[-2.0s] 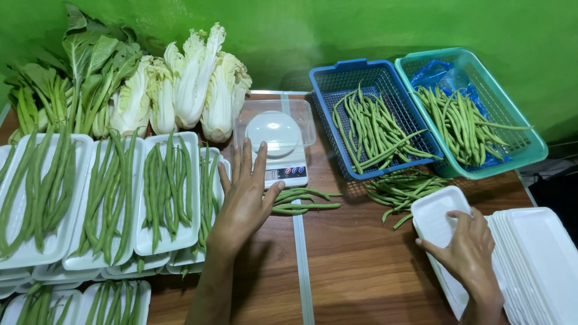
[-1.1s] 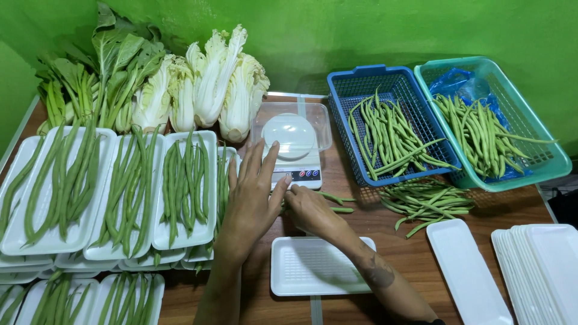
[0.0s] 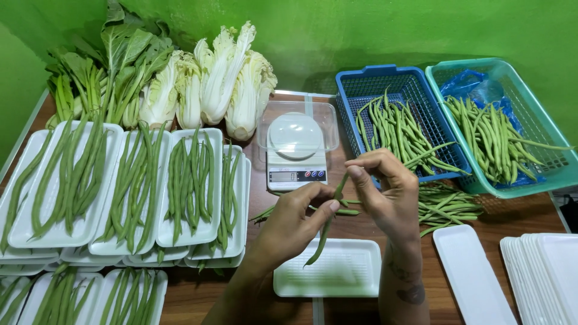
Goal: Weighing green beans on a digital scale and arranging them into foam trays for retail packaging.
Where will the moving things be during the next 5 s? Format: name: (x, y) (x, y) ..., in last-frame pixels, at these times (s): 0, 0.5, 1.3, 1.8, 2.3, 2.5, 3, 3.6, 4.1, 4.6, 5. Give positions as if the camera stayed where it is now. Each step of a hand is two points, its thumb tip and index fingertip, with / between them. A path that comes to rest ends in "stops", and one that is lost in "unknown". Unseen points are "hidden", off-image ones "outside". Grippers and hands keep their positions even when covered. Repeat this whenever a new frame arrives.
green bean: (329, 219) (365, 187) (307, 110) (292, 132) (302, 119) (310, 109) (297, 139) stops
long curved green bean: hidden hidden hidden hidden hidden hidden hidden (303, 189) (321, 186) (306, 234) (347, 183)
left hand: (336, 201)/(340, 195) (332, 224)/(337, 222) (281, 172)/(279, 148) (273, 164)/(265, 137) (276, 169)/(267, 140) (276, 169)/(266, 140) (278, 171)/(268, 140) (317, 188)/(319, 167) (317, 191)/(322, 192) (324, 194)/(328, 196) (319, 204)/(318, 214)
right hand: (350, 164)/(348, 163) (407, 146)/(402, 149) (307, 124)/(305, 117) (298, 167)/(295, 170) (301, 111)/(303, 109) (317, 100)/(329, 99) (323, 144)/(326, 136) (335, 190)/(335, 189) (345, 188)/(344, 185) (330, 189)/(332, 188) (384, 153)/(385, 158)

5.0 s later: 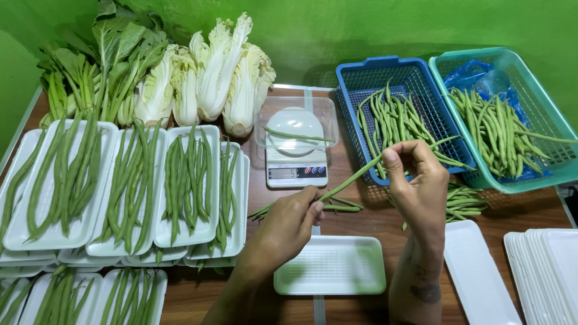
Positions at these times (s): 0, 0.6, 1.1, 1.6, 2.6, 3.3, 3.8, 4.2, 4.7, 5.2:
long curved green bean: (348, 182) (289, 143) (284, 166) (296, 149) (307, 129) stops
green bean: hidden hidden hidden hidden (306, 200) (308, 188) (321, 226) (355, 179) (334, 175) (322, 156)
left hand: (319, 203)/(318, 213) (312, 180)/(312, 179) (282, 163)/(286, 158) (279, 161)/(241, 130) (293, 170)/(272, 136) (289, 168)/(289, 150) (321, 186)/(329, 183) (333, 215)/(335, 216) (297, 192)/(316, 189) (274, 165)/(263, 141)
right hand: (386, 151)/(387, 156) (315, 206)/(324, 181) (340, 197)/(327, 199) (328, 163)/(326, 159) (318, 202)/(313, 198) (335, 210)/(331, 202) (323, 178)/(316, 173) (386, 146)/(387, 145) (383, 175)/(372, 171) (355, 168)/(353, 171)

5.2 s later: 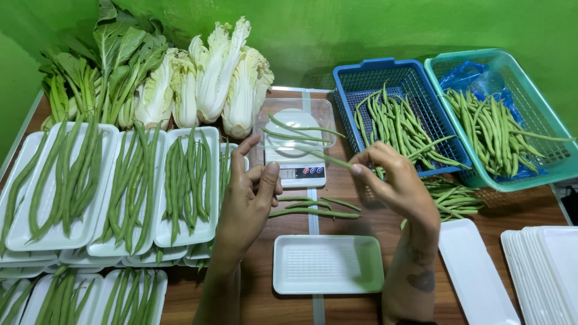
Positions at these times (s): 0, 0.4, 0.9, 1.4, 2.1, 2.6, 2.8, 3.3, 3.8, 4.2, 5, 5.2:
green bean: (321, 156) (298, 132) (297, 134) (297, 134) (297, 134) (297, 134) (297, 134) hidden hidden hidden hidden hidden
slender green bean: hidden hidden (290, 201) (304, 187) (316, 199) (350, 173) (326, 176) (301, 132) (297, 133) hidden hidden hidden
bent green bean: (314, 212) (314, 212) (314, 212) (314, 212) (314, 212) (314, 212) (314, 212) (314, 212) (304, 210) (295, 200) (299, 204) (303, 205)
left hand: (274, 164)/(262, 141) (278, 171)/(260, 141) (284, 176)/(273, 144) (299, 172)/(302, 161) (324, 194)/(327, 191) (315, 203)/(315, 194) (284, 184)/(290, 185) (278, 170)/(252, 135) (289, 176)/(280, 150) (297, 178)/(293, 156) (294, 191)/(302, 177) (300, 194)/(306, 173)
right hand: (353, 168)/(352, 171) (325, 131)/(325, 126) (271, 193)/(263, 195) (309, 189)/(303, 188) (335, 164)/(330, 163) (399, 140)/(403, 132) (369, 179)/(365, 174) (327, 133)/(328, 133) (312, 203)/(308, 199) (321, 183)/(314, 184) (313, 208)/(303, 199) (319, 217)/(310, 204)

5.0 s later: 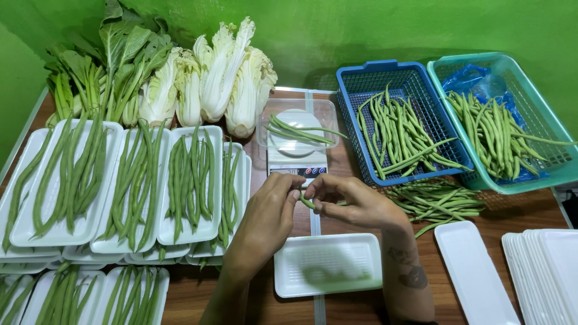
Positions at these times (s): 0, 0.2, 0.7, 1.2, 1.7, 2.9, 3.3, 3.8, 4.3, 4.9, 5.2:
bent green bean: (307, 202) (312, 204) (414, 218) (416, 220) hidden hidden hidden hidden hidden hidden hidden
short thin green bean: (342, 203) (342, 203) (342, 203) (340, 206) (300, 190) (344, 181) (440, 188) hidden hidden hidden hidden
long thick green bean: (308, 199) (308, 199) (308, 199) (308, 199) (308, 199) (308, 199) (308, 199) (304, 195) (307, 168) hidden hidden
left hand: (297, 191)/(305, 177) (303, 194)/(309, 173) (295, 185)/(301, 175) (299, 184)/(306, 175) (301, 187)/(307, 176) (299, 186)/(304, 173) (295, 185)/(299, 173) (294, 183)/(297, 170) (281, 164)/(258, 132) (315, 183)/(322, 180) (318, 191)/(326, 180)
right hand: (316, 208)/(306, 199) (321, 217)/(312, 205) (432, 208)/(421, 198) (336, 209)/(335, 205) (296, 190)/(294, 190) (353, 196)/(342, 192) (462, 205)/(460, 187) (314, 199)/(306, 191) (325, 181)/(322, 184) (319, 179)/(315, 153) (325, 173)/(320, 167)

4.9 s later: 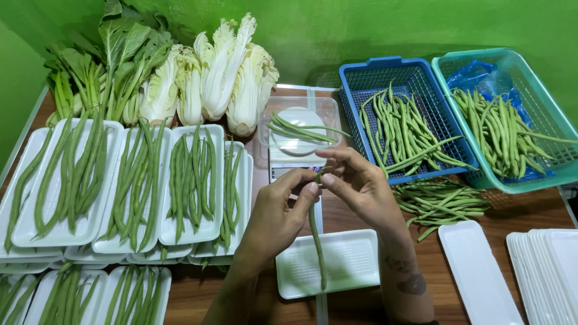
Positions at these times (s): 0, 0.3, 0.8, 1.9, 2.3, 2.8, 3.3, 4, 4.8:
long thick green bean: (313, 226) (317, 204) (359, 174) (301, 131) (304, 135) (304, 135) hidden hidden hidden
bunch of green beans: hidden hidden hidden hidden (407, 133) (411, 132) (421, 104) (498, 81) (314, 203)
left hand: (316, 184)/(323, 181) (319, 191)/(327, 181) (322, 214)/(326, 219) (276, 172)/(270, 141) (281, 175)/(275, 145) (288, 178)/(282, 149) (287, 179)/(280, 149) (285, 180)/(279, 149) (290, 182)/(283, 150)
right hand: (320, 180)/(316, 153) (326, 174)/(321, 168) (409, 140)/(409, 139) (316, 129)/(314, 129) (330, 127)/(324, 117) (390, 140)/(410, 120) (407, 108)/(413, 102) (478, 98)/(479, 82) (293, 203)/(290, 196)

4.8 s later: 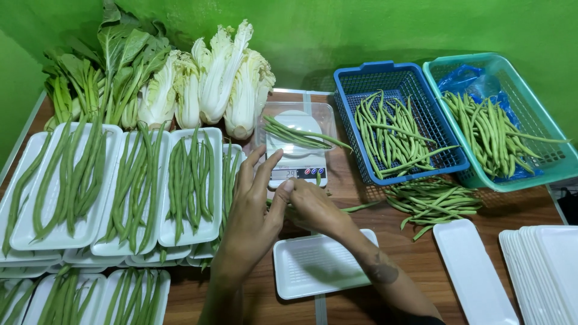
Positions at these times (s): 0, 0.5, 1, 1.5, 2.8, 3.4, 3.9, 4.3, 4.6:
curled green bean: hidden (313, 185) (322, 199) (328, 195) (319, 184) (320, 166) (319, 173) (319, 171) (320, 168)
left hand: (288, 182)/(281, 151) (290, 179)/(288, 151) (317, 189)/(322, 195) (327, 206)/(329, 201) (319, 192)/(323, 187) (318, 167)/(323, 164) (312, 161)/(315, 161) (316, 171)/(321, 171) (316, 173)/(322, 174)
right hand: (291, 205)/(288, 197) (318, 180)/(311, 173) (331, 195)/(322, 172) (339, 182)/(327, 175) (321, 180)/(320, 175) (322, 159)/(317, 150) (315, 151)/(313, 144) (320, 163)/(317, 157) (329, 156)/(319, 156)

